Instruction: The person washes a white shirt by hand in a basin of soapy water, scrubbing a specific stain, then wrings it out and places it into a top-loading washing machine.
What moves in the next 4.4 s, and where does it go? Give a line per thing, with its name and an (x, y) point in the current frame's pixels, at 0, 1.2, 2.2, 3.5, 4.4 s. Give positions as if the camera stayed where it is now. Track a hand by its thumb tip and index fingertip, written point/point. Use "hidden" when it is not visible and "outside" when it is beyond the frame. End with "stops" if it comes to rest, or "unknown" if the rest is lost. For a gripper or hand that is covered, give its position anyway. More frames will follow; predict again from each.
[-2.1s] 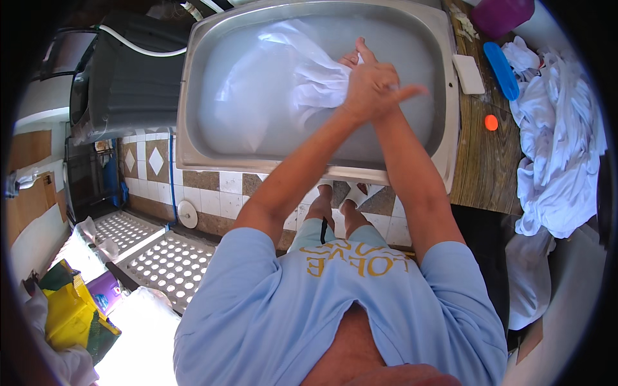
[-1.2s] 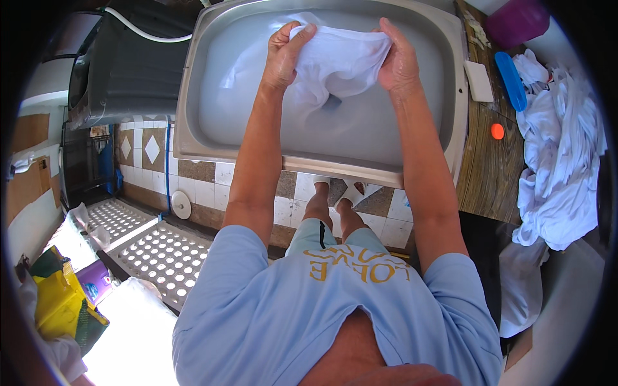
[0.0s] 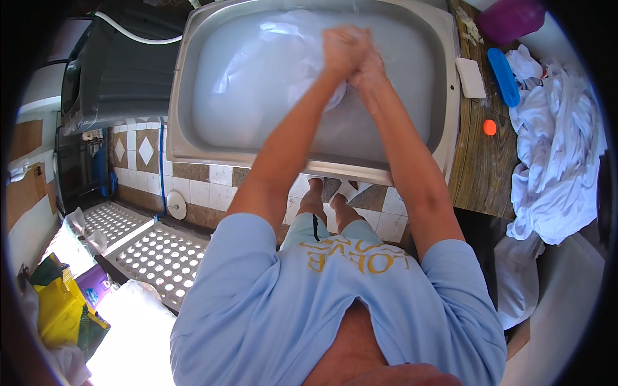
white shirt with red and yellow logo: (311, 66) (329, 65) (354, 68) (359, 63) (306, 51)
left hand: (378, 40)/(365, 52) (325, 84)/(326, 83) (272, 51)/(275, 43) (265, 38)/(253, 29) (349, 109)/(325, 96)
right hand: (367, 38)/(348, 34) (371, 50)/(369, 58) (437, 36)/(426, 29) (484, 15)/(433, 2) outside

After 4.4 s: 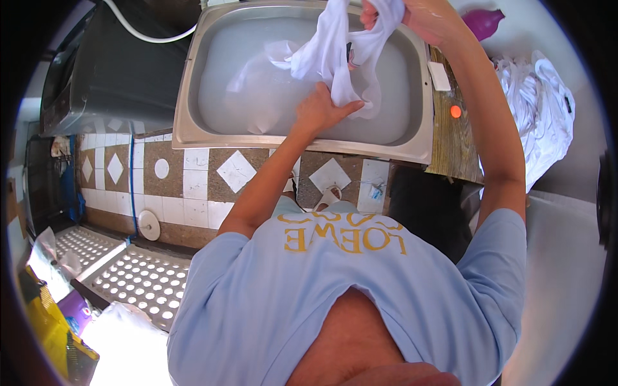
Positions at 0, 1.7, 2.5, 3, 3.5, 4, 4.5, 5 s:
white shirt with red and yellow logo: (336, 50) (324, 9) (315, 70) (314, 76) (326, 68) (325, 68) (347, 51) (331, 53)

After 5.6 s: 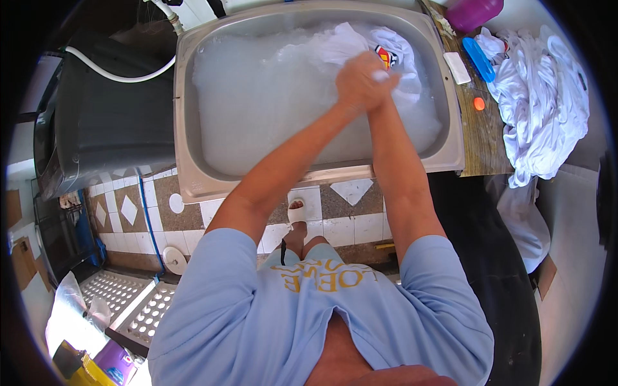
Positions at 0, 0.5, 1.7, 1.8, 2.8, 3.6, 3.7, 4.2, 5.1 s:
white shirt with red and yellow logo: (379, 56) (373, 59) (336, 81) (336, 81) (345, 104) (357, 80) (367, 73) (350, 84) (387, 17)
left hand: (390, 78)/(384, 72) (356, 51)/(347, 55) (273, 76)/(267, 73) (303, 52)/(285, 41) (336, 40)/(323, 42) (262, 64)/(258, 60) (252, 44)/(255, 47) (352, 91)/(324, 58) (385, 73)/(335, 10)
right hand: (363, 51)/(352, 47) (353, 44)/(338, 42) (387, 74)/(393, 74) (389, 52)/(401, 43) (337, 40)/(326, 45) (394, 26)/(388, 13) (402, 16)/(393, 2) (348, 49)/(346, 40) unknown

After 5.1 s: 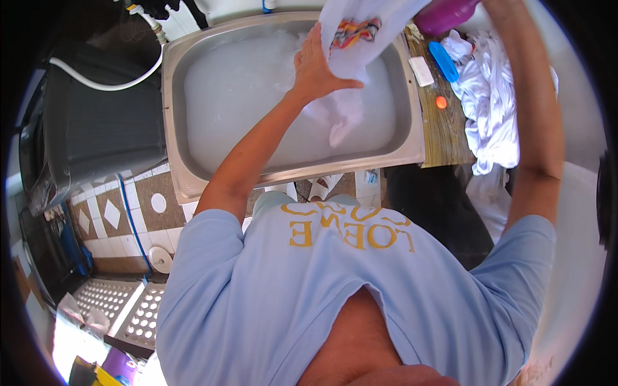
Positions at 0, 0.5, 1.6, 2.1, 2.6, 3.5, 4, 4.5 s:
white shirt with red and yellow logo: (355, 41) (396, 39) (367, 30) (333, 61) (322, 75) (307, 94) (283, 113) (102, 266)
left hand: (353, 80)/(309, 24) outside (327, 32)/(309, 15) (321, 97)/(292, 68) (299, 63)/(292, 63) (365, 106)/(367, 101) (345, 105)/(348, 97) (105, 244)/(107, 229)

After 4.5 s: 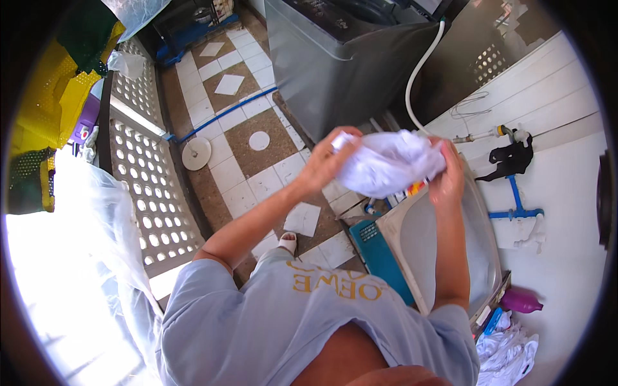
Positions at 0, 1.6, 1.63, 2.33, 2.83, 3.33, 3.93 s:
white shirt with red and yellow logo: (388, 164) (198, 51) (201, 50) (201, 61) (209, 64) (199, 70) (201, 72)
white garment with orange print: hidden (323, 3) (323, 3) (326, 72) (329, 47) (327, 66) (322, 46)
left hand: (357, 141)/(359, 138) (185, 40)/(186, 38) (187, 40)/(188, 38) (185, 46)/(184, 49) (199, 54)/(198, 56) (190, 59)/(188, 62) (191, 63)/(191, 65)
right hand: (447, 143)/(432, 140) outside outside (322, 79)/(319, 74) (327, 52)/(328, 60) (333, 77)/(332, 76) (350, 35)/(353, 41)

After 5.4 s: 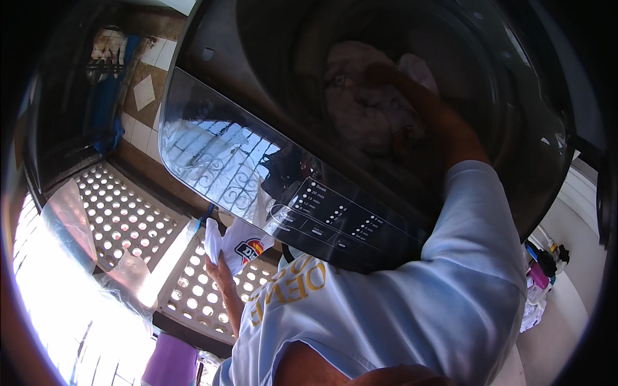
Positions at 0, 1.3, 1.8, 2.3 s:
white shirt with red and yellow logo: (238, 246) (227, 217) hidden hidden
white garment with orange print: (367, 101) (386, 103) stops
left hand: (219, 252)/(214, 247) (196, 225)/(189, 214) unknown
right hand: (355, 85)/(349, 72) (458, 145)/(450, 120) (473, 137)/(469, 117) (551, 244)/(559, 236)

